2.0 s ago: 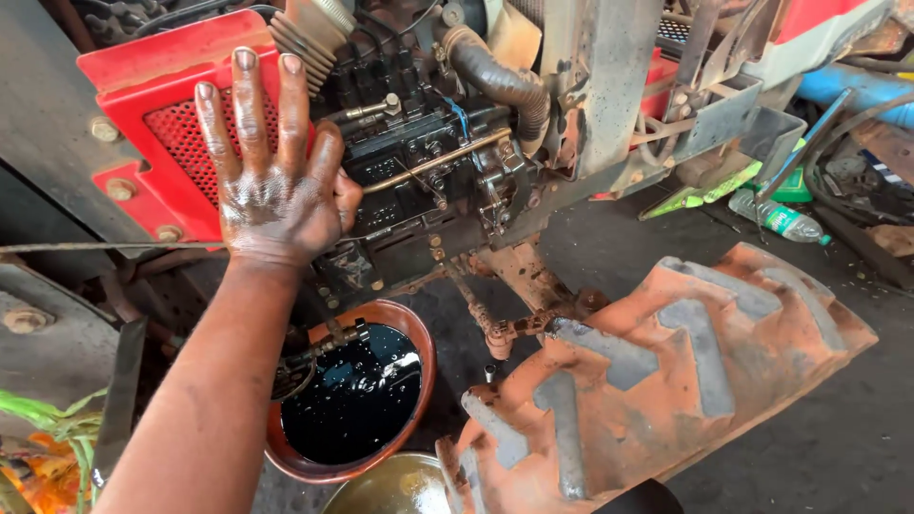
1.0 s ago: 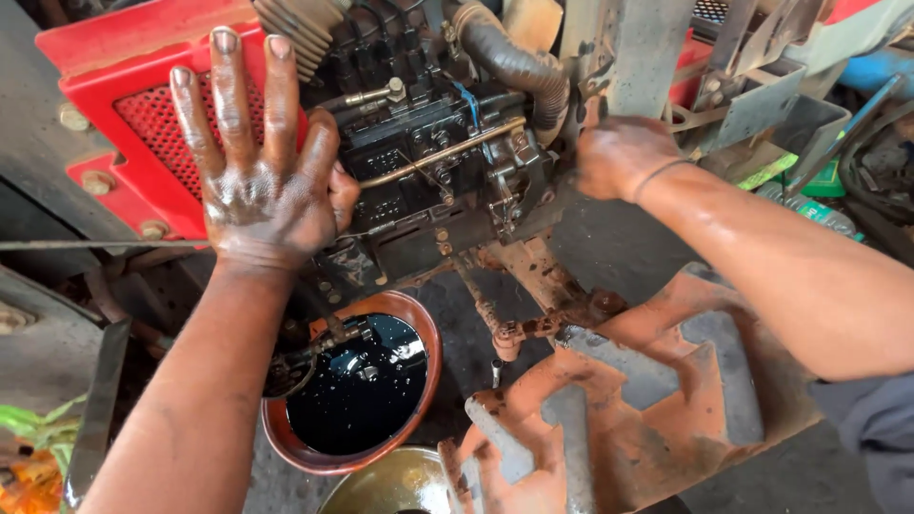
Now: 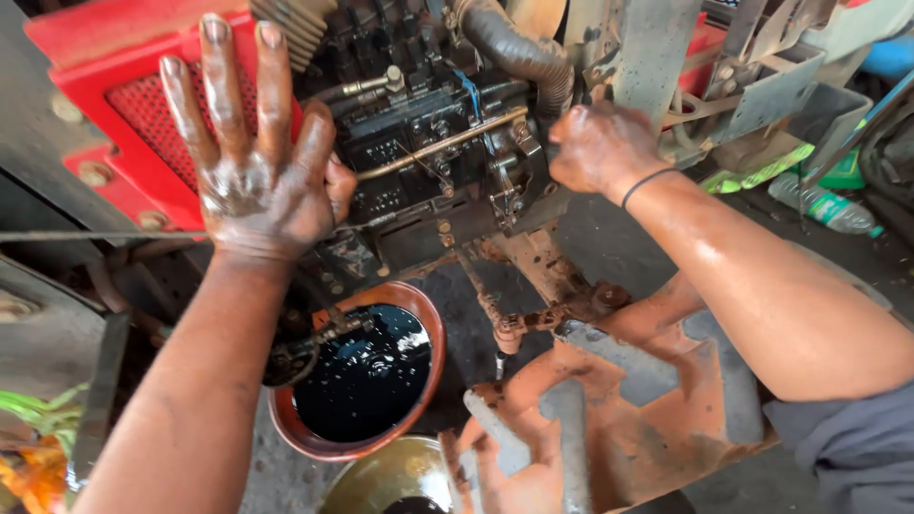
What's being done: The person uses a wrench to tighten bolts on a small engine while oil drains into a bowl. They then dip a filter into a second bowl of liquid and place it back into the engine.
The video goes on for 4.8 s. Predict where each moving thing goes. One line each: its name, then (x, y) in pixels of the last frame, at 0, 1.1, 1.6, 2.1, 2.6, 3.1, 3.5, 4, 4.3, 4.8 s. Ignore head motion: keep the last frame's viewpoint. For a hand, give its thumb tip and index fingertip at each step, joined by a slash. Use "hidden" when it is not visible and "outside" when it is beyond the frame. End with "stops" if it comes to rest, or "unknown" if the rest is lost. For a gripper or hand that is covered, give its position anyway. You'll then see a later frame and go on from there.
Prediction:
dark oily rag: hidden (551, 157) (436, 235) (444, 225) hidden hidden hidden hidden hidden hidden
left hand: (322, 158)/(301, 131) (402, 243)/(389, 193) (410, 240)/(412, 225) (446, 229)/(432, 235) (389, 331)/(384, 300) (244, 148)/(201, 83) (300, 125)/outside (294, 136)/outside (293, 141)/outside (287, 137)/outside
right hand: (588, 162)/(570, 142) (582, 104)/(591, 70) (548, 205)/(545, 189) (516, 249)/(507, 233) (466, 302)/(465, 272) (383, 230)/(363, 187) (370, 212)/(365, 191) (387, 220)/(373, 179) (396, 219)/(379, 185) (392, 234)/(373, 189)

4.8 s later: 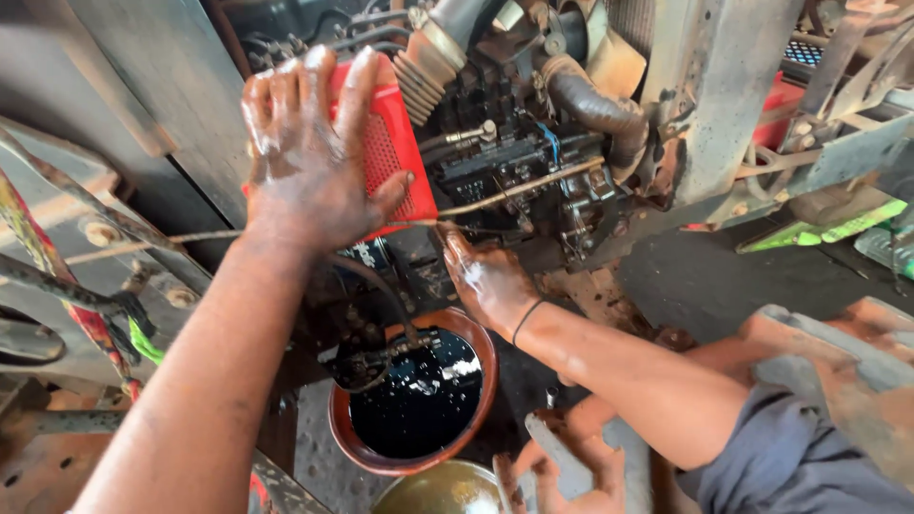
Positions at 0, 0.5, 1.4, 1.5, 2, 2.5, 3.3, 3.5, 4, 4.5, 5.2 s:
dark oily rag: hidden hidden hidden hidden hidden (436, 236) (432, 234) (427, 237) (456, 311) (454, 240) (499, 254)
left hand: (402, 184)/(364, 52) (398, 186)/(364, 54) (397, 191)/(361, 54) (397, 193)/(361, 58) (402, 193)/(370, 60) (395, 195)/(364, 64) (391, 194)/(362, 86) (389, 197)/(360, 89) (390, 193)/(356, 68) (397, 193)/(362, 68) (397, 198)/(356, 57)
right hand: (465, 265)/(451, 225) (453, 245)/(445, 202) (452, 240)/(438, 221) (446, 244)/(434, 225) (452, 242)/(454, 232) (439, 239)/(462, 269) (441, 250)/(421, 211) (440, 249)/(423, 227) (485, 320)/(479, 316) (442, 232)/(451, 224) (520, 211)/(506, 213)

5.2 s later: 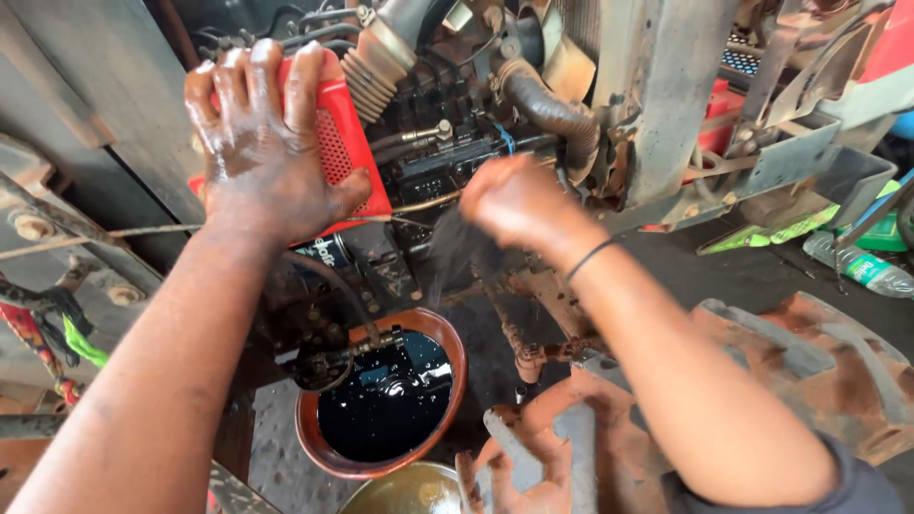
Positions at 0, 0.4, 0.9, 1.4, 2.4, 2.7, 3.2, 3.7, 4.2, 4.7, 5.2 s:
dark oily rag: (460, 246) (466, 130) (461, 99) hidden hidden hidden hidden hidden hidden (486, 120) hidden
right hand: (480, 203)/(466, 206) (465, 137)/(458, 108) (481, 100)/(468, 84) (441, 177)/(387, 148) (421, 153)/(406, 137) (412, 168)/(392, 145) (384, 177)/(347, 132) (392, 184)/(375, 164) (409, 165)/(368, 142) (517, 101)/(497, 87) (404, 187)/(408, 186)

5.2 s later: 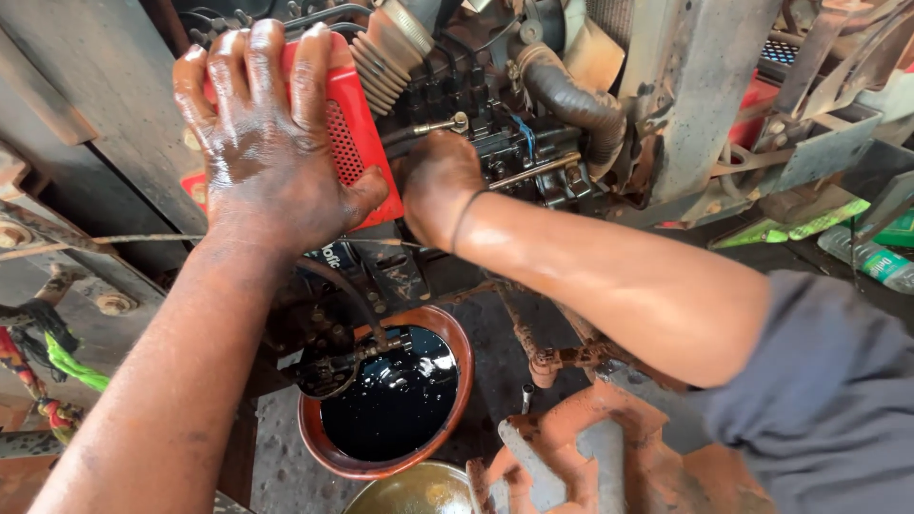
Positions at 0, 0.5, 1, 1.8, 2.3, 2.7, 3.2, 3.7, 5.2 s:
dark oily rag: hidden hidden hidden (584, 15) (495, 137) (481, 126) (500, 87) (501, 73) (607, 67)
right hand: (411, 179)/(415, 178) (548, 134)/(551, 118) (457, 210)/(420, 203) (603, 13)/outside (517, 134)/(497, 111) (505, 130)/(475, 105) (515, 100)/(514, 76) (504, 101)/(499, 72) (621, 57)/(622, 25)

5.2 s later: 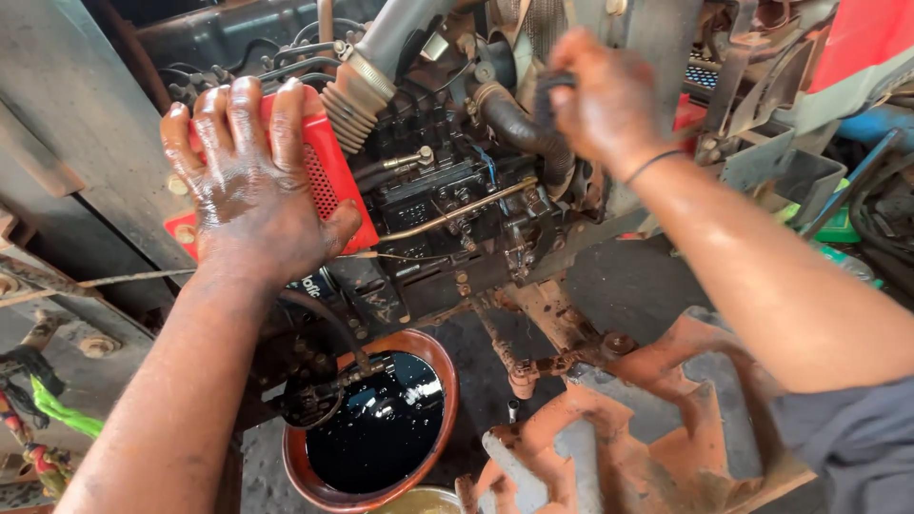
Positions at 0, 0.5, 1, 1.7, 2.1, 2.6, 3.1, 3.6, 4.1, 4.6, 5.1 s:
dark oily rag: (550, 103) (527, 136) (506, 166) (484, 166) (496, 132) (457, 129) (481, 147) (509, 129) (498, 132) (503, 124) (513, 148)
right hand: (561, 94)/(558, 68) (460, 158)/(460, 106) (536, 159)/(513, 133) (514, 175)/(496, 147) (500, 95)/(513, 76) (457, 142)/(457, 107) (491, 131)/(486, 126) (520, 108)/(507, 86) (515, 129)/(503, 103) (517, 117)/(504, 103) (529, 142)/(510, 125)

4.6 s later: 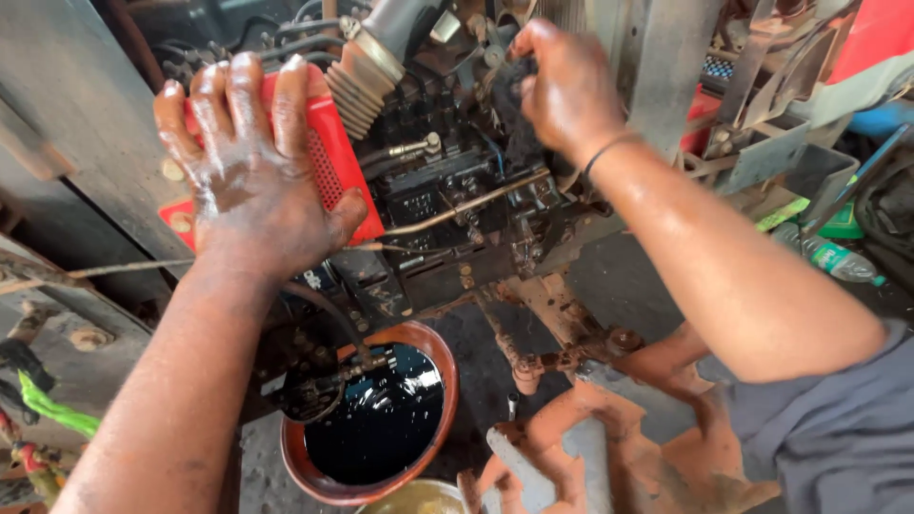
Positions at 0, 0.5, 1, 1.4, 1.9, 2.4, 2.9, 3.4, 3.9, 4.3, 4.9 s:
dark oily rag: (514, 107) (524, 133) (526, 162) (516, 178) (528, 140) (515, 168) (575, 153) (557, 178) (565, 161) (600, 143) hidden
right hand: (529, 100)/(516, 85) (541, 127)/(522, 108) (514, 176)/(524, 157) (514, 166)/(517, 182) (556, 121)/(555, 120) (507, 170)/(521, 178) (595, 126)/(587, 133) (571, 187)/(552, 175) (560, 178)/(586, 182) (617, 136)/(609, 121) (504, 290)/(505, 287)

